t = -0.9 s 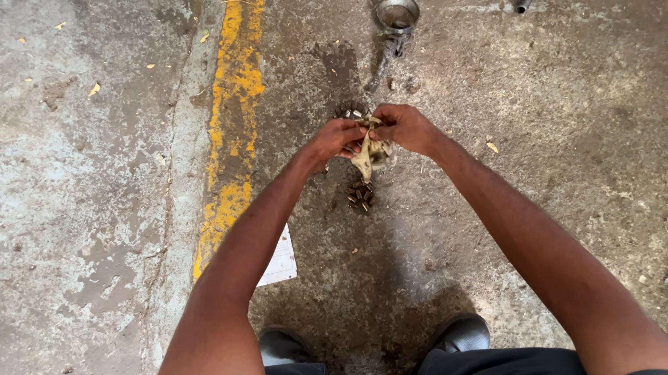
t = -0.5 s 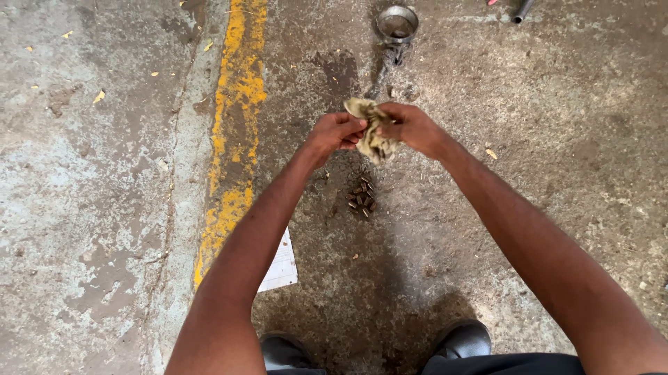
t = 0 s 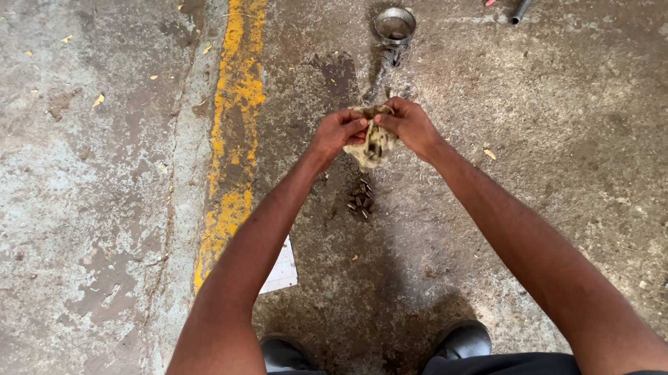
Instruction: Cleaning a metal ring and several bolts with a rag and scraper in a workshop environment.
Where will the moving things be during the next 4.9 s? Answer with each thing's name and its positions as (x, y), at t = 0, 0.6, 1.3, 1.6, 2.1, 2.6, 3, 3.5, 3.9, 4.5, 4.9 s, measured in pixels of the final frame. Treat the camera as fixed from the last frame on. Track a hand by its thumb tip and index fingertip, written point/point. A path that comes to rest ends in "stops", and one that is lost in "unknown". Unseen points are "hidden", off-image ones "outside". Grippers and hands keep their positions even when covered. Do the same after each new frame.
dirty beige rag: (371, 141) (372, 138) (376, 140) (378, 141) (375, 150) (393, 133) (379, 134) (377, 157) (387, 144) (382, 131) (377, 139)
small metal bearing roller: hidden hidden (374, 112) (375, 110) (370, 110) (335, 134) (345, 124) (345, 124) (345, 124) hidden hidden
left hand: (364, 122)/(367, 122) (367, 123)/(370, 124) (372, 120)/(370, 104) (376, 124)/(377, 104) (363, 111)/(361, 91) (333, 135)/(334, 126) (324, 207)/(319, 204) (358, 162)/(346, 165) (380, 134)/(386, 134) (375, 107)/(376, 114) (385, 111)/(379, 113)
right hand: (379, 116)/(377, 119) (380, 126)/(375, 124) (381, 118)/(379, 118) (385, 115)/(382, 111) (379, 127)/(377, 122) (401, 114)/(399, 111) (382, 120)/(381, 118) (376, 140)/(375, 138) (393, 123)/(384, 118) (395, 108)/(386, 106) (393, 114)/(381, 119)

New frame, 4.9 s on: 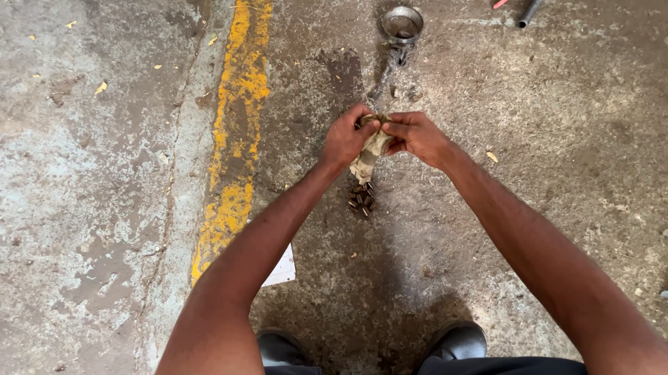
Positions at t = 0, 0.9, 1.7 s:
dirty beige rag: (371, 149) (381, 141) (386, 151)
right hand: (386, 125)/(375, 129) (389, 117)/(383, 113) (388, 124)/(388, 122)

